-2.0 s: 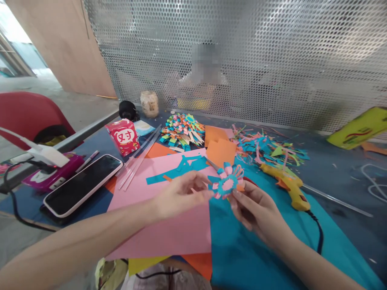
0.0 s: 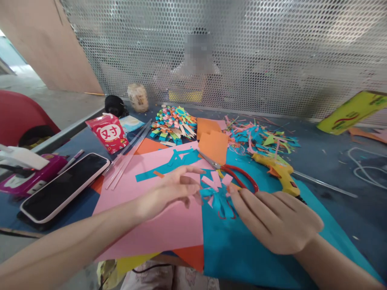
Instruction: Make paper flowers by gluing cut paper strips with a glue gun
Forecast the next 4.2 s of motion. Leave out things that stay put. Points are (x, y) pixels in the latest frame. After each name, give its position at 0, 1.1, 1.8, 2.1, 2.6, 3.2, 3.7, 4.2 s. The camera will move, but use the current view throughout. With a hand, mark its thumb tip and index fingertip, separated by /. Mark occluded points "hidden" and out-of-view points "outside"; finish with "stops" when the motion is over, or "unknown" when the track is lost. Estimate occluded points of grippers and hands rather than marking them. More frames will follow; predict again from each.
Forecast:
multicolored paper flower: (218, 196) (217, 202) (245, 179) (234, 164) (222, 172) (208, 194) (205, 199) (205, 199)
teal paper strip: hidden hidden hidden hidden hidden (174, 160) (168, 151) (169, 153)
left hand: (204, 185)/(205, 173) (204, 201)/(207, 177) (197, 176)/(194, 163) (167, 138)/(158, 130) (172, 155)/(178, 145) (172, 162)/(174, 148) (166, 153)/(165, 138) (168, 158)/(166, 147)
right hand: (243, 204)/(221, 196) (236, 214)/(226, 204) (241, 182)/(247, 192) (232, 173)/(238, 182) (228, 177)/(226, 178) (221, 193)/(209, 186) (225, 187)/(209, 180) (223, 188)/(210, 181)

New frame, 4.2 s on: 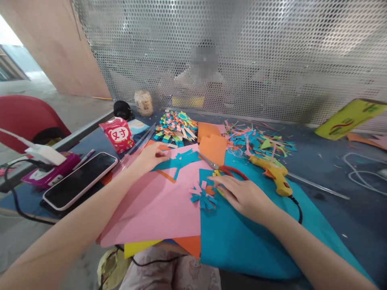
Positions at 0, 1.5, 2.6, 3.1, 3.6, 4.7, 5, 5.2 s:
yellow hot glue gun: (273, 173) (273, 173) (270, 164) (271, 166) (288, 142) (244, 176) stops
teal paper strip: (172, 154) (174, 152) (180, 160) (183, 160) (181, 158) (197, 172) stops
left hand: (171, 158)/(169, 148) (172, 157)/(172, 148) (184, 154)/(179, 157) (184, 156)/(182, 156) (182, 157)/(180, 157) (190, 168)/(187, 169) stops
right hand: (221, 186)/(209, 180) (221, 185)/(212, 180) (259, 158)/(277, 165) (263, 168)/(273, 176) (279, 150)/(287, 155) (232, 180)/(243, 183) (231, 179)/(243, 181) (233, 179)/(249, 181)

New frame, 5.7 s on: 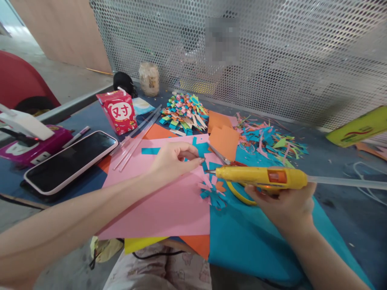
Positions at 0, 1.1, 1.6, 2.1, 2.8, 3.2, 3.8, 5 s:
multicolored paper flower: (213, 191) (213, 191) (213, 191) (213, 191) (213, 192) (211, 182) (230, 173) (222, 171)
yellow hot glue gun: (266, 178) (265, 177) (262, 167) (295, 167) (286, 175) stops
teal paper strip: (212, 166) (212, 165) (203, 161) (203, 162) (199, 154) (201, 158) (202, 159) (200, 152)
left hand: (204, 160)/(199, 163) (204, 160)/(199, 161) (204, 155)/(197, 157) (203, 156)/(197, 158) (201, 152)/(195, 151) (205, 156)/(195, 155) (201, 152)/(198, 155) (197, 147)/(195, 149)
right hand: (247, 180)/(262, 183) (249, 181)/(263, 182) (252, 174)/(271, 169) (282, 167)/(295, 173) (219, 204)/(218, 190) (228, 192)/(217, 186) (250, 166)/(241, 166) (226, 175)/(224, 167)

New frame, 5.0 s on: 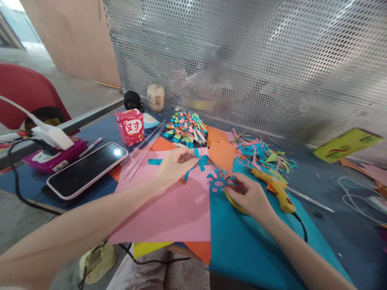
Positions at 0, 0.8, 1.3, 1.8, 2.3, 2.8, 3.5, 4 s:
multicolored paper flower: (220, 182) (232, 184) (231, 190) (233, 189) (233, 187) (233, 187) (232, 199) (231, 199)
teal paper strip: (201, 164) (206, 167) (213, 171) (214, 173) (214, 173) (214, 174) (219, 189) hidden
left hand: (199, 160)/(197, 161) (207, 166)/(203, 168) (215, 173)/(212, 176) (218, 176)/(210, 181) (219, 177)/(214, 180) (220, 176)/(217, 180) (225, 198)/(224, 188) (225, 200)/(221, 189)
right hand: (224, 185)/(222, 178) (231, 186)/(231, 184) (226, 194)/(227, 191) (226, 194)/(231, 190) (228, 191)/(234, 190) (229, 191)/(235, 191) (243, 214)/(232, 210) (242, 216)/(231, 209)

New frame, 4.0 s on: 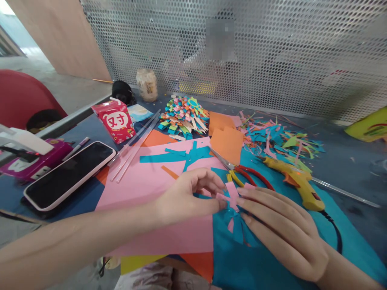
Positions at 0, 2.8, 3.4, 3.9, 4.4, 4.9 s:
multicolored paper flower: (235, 206) (219, 169) (214, 170) stops
yellow hot glue gun: (298, 180) hidden (294, 169) (285, 171) (291, 170) (283, 170)
teal paper strip: hidden (236, 202) (225, 201) (226, 200) (224, 198) (223, 194)
left hand: (228, 205)/(223, 190) (210, 169)/(201, 160) (209, 167)/(201, 161) stops

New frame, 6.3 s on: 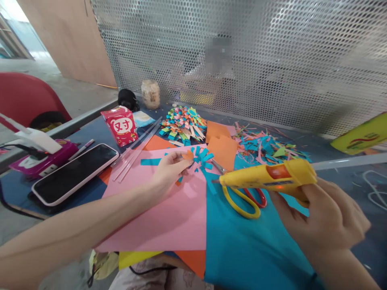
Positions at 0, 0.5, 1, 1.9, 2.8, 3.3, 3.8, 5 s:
multicolored paper flower: (200, 159) (206, 166) (205, 166) (205, 165) (205, 164) (201, 158) (208, 164) (226, 192)
yellow hot glue gun: (273, 176) (264, 176) (264, 175) (264, 174) (264, 176) (277, 162) hidden (292, 185)
teal paper strip: (210, 182) (212, 191) (212, 191) (212, 190) (211, 190) (209, 181) (215, 191) hidden
left hand: (196, 159)/(191, 158) (200, 166)/(194, 163) (199, 165)/(194, 162) (199, 164)/(194, 161) (198, 163)/(193, 161) (200, 158)/(192, 158) (203, 164)/(197, 161) (208, 196)/(226, 187)
right hand: (266, 183)/(291, 171) (259, 180)/(280, 174) (261, 183)/(277, 173) (268, 179)/(277, 178) (268, 181)/(277, 181) (269, 170)/(293, 164) unknown

